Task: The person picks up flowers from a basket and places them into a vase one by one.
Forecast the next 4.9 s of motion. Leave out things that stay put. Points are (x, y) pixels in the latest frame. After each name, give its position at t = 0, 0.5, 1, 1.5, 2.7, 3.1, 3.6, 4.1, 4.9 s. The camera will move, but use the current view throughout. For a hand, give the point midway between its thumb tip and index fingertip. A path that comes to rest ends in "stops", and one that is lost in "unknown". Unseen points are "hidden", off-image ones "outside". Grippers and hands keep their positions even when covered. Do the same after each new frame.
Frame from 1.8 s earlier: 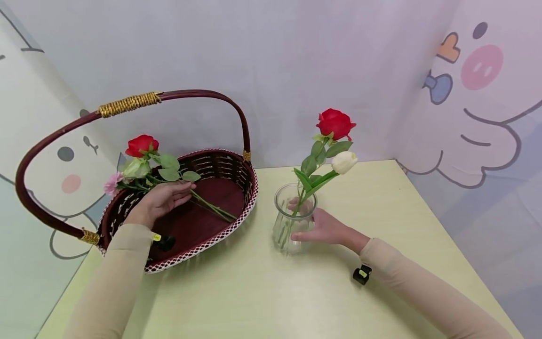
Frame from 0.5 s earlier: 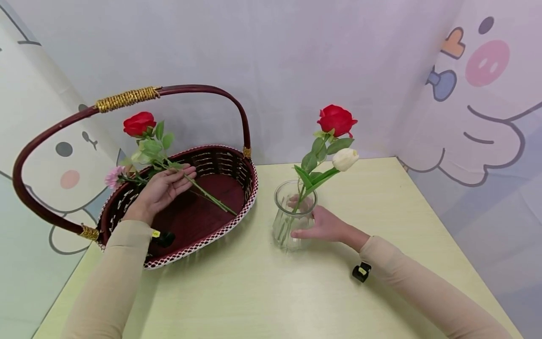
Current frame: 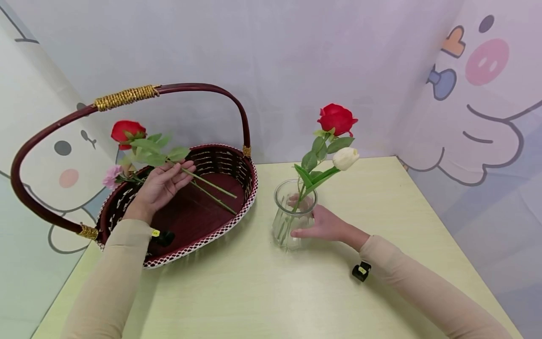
red rose: (159, 155) (153, 166) (157, 163) (175, 156) (190, 154) (196, 154) (204, 154) (214, 153) (242, 137)
left hand: (178, 165) (179, 166) (186, 164) (211, 161) (234, 171) (240, 175) (248, 178) (257, 181) (280, 175)

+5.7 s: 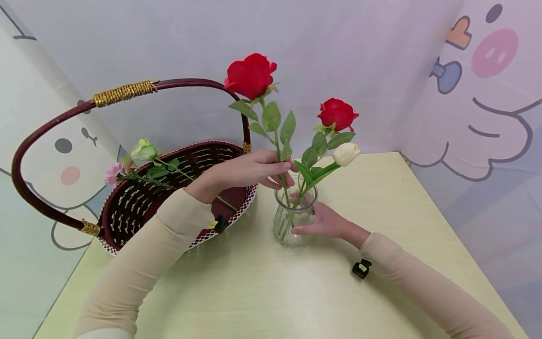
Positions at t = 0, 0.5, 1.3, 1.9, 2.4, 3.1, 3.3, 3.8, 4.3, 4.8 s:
red rose: (270, 127) (291, 127) (315, 140) (312, 143) (307, 146) stops
left hand: (293, 171) (301, 174) (303, 189) (301, 185) (298, 185) (296, 185) (298, 185) (264, 172) (210, 153) (179, 159)

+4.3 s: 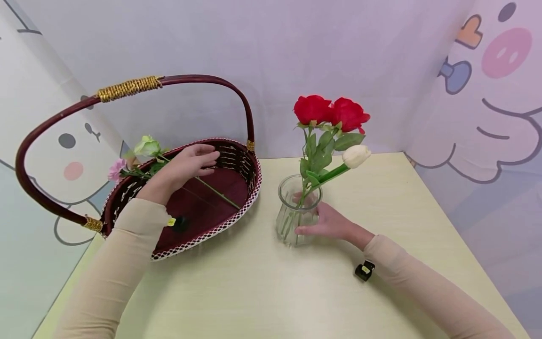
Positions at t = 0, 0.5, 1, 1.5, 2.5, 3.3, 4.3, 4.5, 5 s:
pale green rose: (169, 160) (169, 160) (169, 160) (169, 160) (178, 160) (180, 155) (180, 153) (187, 151) (198, 145)
left hand: (215, 151) (182, 157) (185, 168) (189, 165) (190, 162) (192, 159) (200, 153) (207, 153) (215, 148)

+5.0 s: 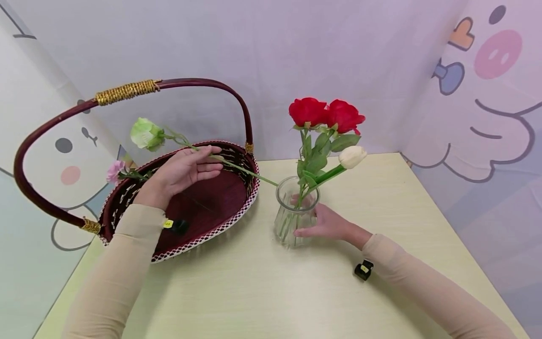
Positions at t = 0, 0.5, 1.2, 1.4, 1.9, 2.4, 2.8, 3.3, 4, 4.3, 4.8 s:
pale green rose: (190, 146) (191, 144) (205, 141) (208, 140) (215, 140) (228, 143) (237, 144) (250, 134) (272, 137) (276, 141) (286, 153)
left hand: (213, 149) (213, 148) (233, 154) (238, 156) (250, 166) (265, 176) (271, 171) (276, 156) (294, 158) (299, 167) (299, 183)

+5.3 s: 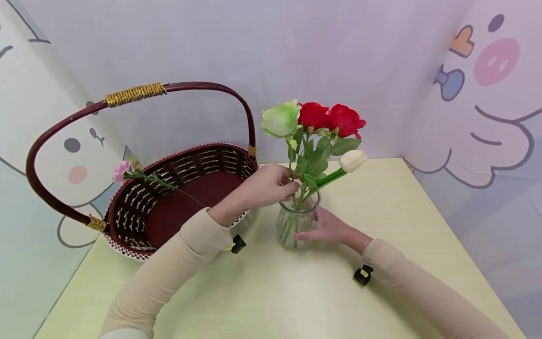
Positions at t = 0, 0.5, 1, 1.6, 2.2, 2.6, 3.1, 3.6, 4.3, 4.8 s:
left hand: (300, 187) (297, 188) (295, 184) (290, 182) (249, 174) (212, 169) (183, 184) (180, 191) (186, 180) (183, 180)

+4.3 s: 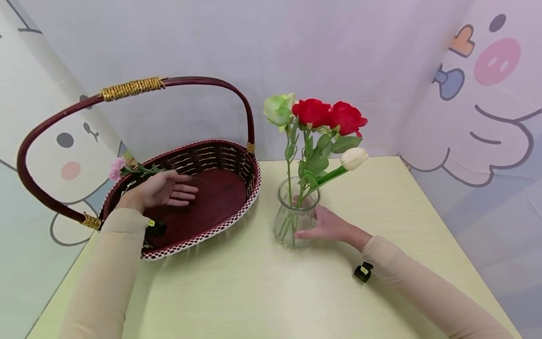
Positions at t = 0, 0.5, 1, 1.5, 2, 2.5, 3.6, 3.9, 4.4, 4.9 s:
pink carnation: (157, 172) (158, 173) (162, 171) (171, 167) (175, 161) (170, 157) (172, 142) (180, 143) (190, 137) (200, 136)
left hand: (184, 178) (180, 177) (185, 178) (185, 171) (182, 163) (184, 164) (195, 152) (202, 151) (206, 147) (222, 151)

